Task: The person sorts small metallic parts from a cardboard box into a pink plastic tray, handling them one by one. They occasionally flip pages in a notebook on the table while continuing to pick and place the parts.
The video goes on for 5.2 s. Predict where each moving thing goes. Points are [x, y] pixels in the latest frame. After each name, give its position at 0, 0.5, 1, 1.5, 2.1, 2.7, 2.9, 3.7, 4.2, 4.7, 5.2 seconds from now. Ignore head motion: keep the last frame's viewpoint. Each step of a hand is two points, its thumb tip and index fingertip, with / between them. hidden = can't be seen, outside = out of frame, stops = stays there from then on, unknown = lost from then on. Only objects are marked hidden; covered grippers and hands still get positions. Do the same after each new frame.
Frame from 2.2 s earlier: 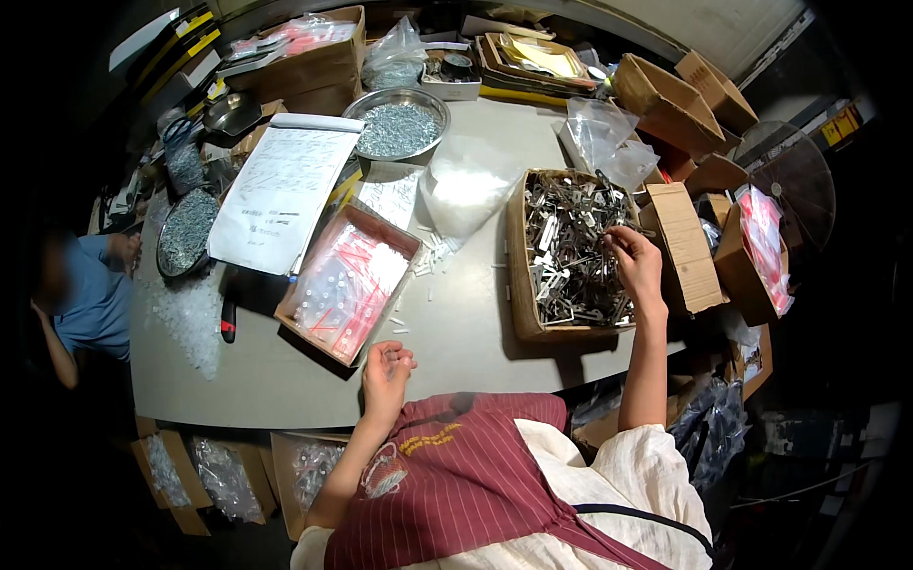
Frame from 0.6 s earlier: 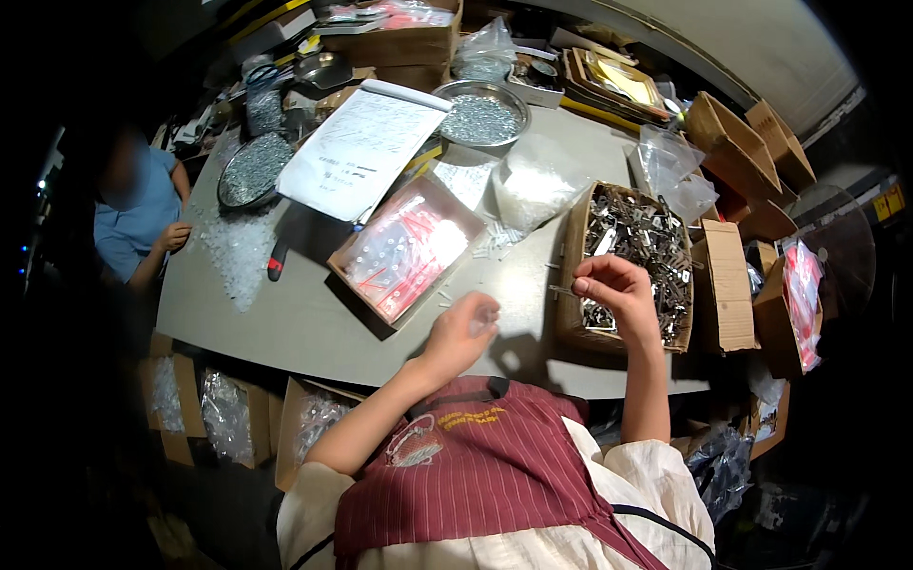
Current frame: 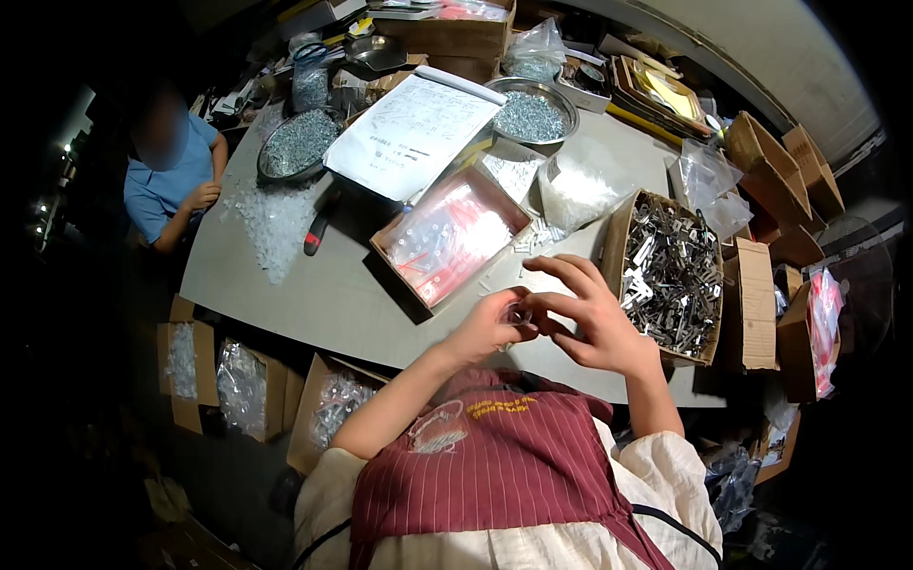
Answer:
small clear zip bag: [518, 315] [523, 304] [508, 313] [466, 336] hidden hidden hidden hidden hidden hidden hidden
small clear zip bag: hidden hidden hidden hidden hidden hidden [478, 238] [478, 301] [478, 315] [513, 318] [504, 329]
left hand: [534, 331]/[542, 311] [512, 325]/[535, 305] [499, 288]/[501, 284] [448, 315]/[448, 313] [321, 362]/[325, 363] [458, 288]/[457, 277] [453, 289]/[451, 269] [452, 304]/[458, 294] [483, 311]/[471, 311] [508, 329]/[517, 300] [508, 334]/[516, 317]
right hand: [552, 327]/[532, 301] [553, 280]/[549, 282] [533, 302]/[533, 292] [481, 326]/[484, 318] [470, 229]/[478, 221] [483, 243]/[490, 216] [483, 234]/[486, 213] [493, 299]/[501, 289] [527, 293]/[529, 286] [548, 328]/[534, 304] [542, 362]/[521, 340]

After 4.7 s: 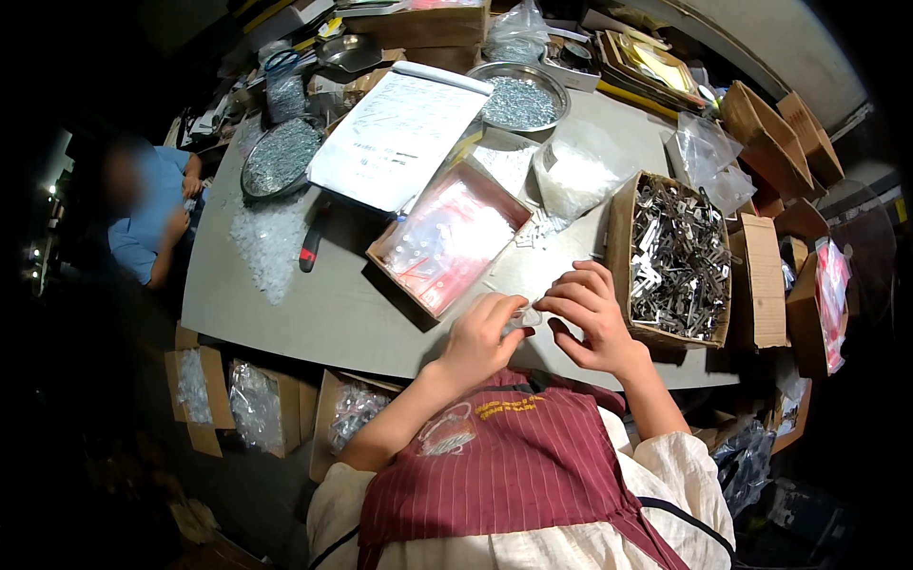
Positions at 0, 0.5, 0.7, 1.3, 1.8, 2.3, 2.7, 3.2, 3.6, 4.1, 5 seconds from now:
small clear zip bag: [522, 321] [513, 331] [511, 334] [493, 332] [511, 340] [519, 341] [591, 343] [554, 349] [548, 341] [518, 373] [418, 359]
flat metal bracket: hidden hidden hidden hidden hidden [739, 251] [595, 336] [570, 341] [549, 344] [515, 376] hidden
left hand: [518, 331]/[524, 302] [518, 334]/[524, 317] [517, 335]/[517, 324] [502, 333]/[498, 321] [522, 343]/[518, 333] [534, 342]/[529, 332] [594, 327]/[597, 309] [572, 351]/[572, 332] [522, 329]/[522, 322] [495, 353]/[491, 350] [404, 353]/[401, 351]
right hand: [559, 328]/[542, 307] [555, 361]/[532, 341] [627, 286]/[622, 268] [655, 251]/[662, 253] [710, 293]/[713, 293] [744, 260]/[747, 256] [610, 319]/[619, 313] [589, 346]/[575, 337] [559, 334]/[559, 320] [516, 357]/[519, 348] [418, 352]/[420, 343]

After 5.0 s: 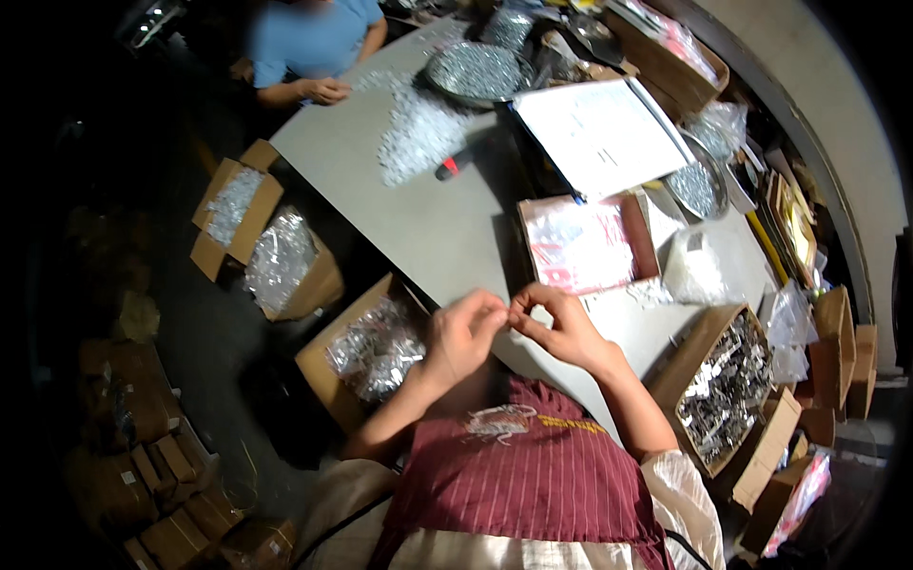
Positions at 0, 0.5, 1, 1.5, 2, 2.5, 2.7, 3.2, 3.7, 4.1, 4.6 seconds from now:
small clear zip bag: [508, 325] [525, 311] [514, 302] [492, 305] hidden hidden hidden hidden hidden hidden hidden
small clear zip bag: hidden hidden hidden hidden hidden hidden [593, 261] [579, 287] [569, 330] [568, 340] hidden
left hand: [501, 311]/[498, 308] [513, 292]/[510, 290] [495, 282]/[499, 284] [487, 277]/[489, 298] [411, 322]/[403, 329] [450, 283]/[448, 262] [504, 278]/[509, 254] [563, 294]/[575, 278] [566, 293]/[554, 294] [577, 321]/[559, 310] [567, 331]/[581, 307]
right hand: [513, 319]/[518, 313] [543, 321]/[547, 318] [535, 312]/[538, 309] [543, 285]/[543, 276] [575, 274]/[580, 262] [609, 247]/[605, 240] [596, 253]/[590, 256] [581, 300]/[586, 274] [565, 346]/[565, 347] [595, 347]/[598, 320] [583, 381]/[569, 340]

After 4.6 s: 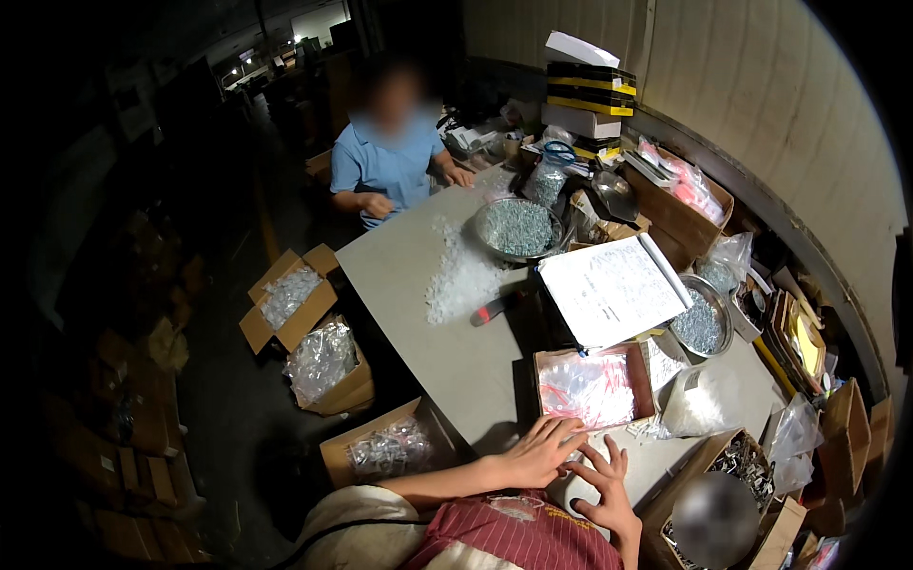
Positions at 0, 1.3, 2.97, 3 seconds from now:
small clear zip bag: hidden [547, 468] [565, 428] [567, 428]
left hand: [564, 462]/[578, 442] [554, 471]/[552, 462] [557, 453]/[568, 443] [559, 452]/[569, 442]
right hand: [574, 504]/[565, 469] [636, 426]/[650, 430] [587, 427]/[587, 408] [595, 432]/[596, 413]

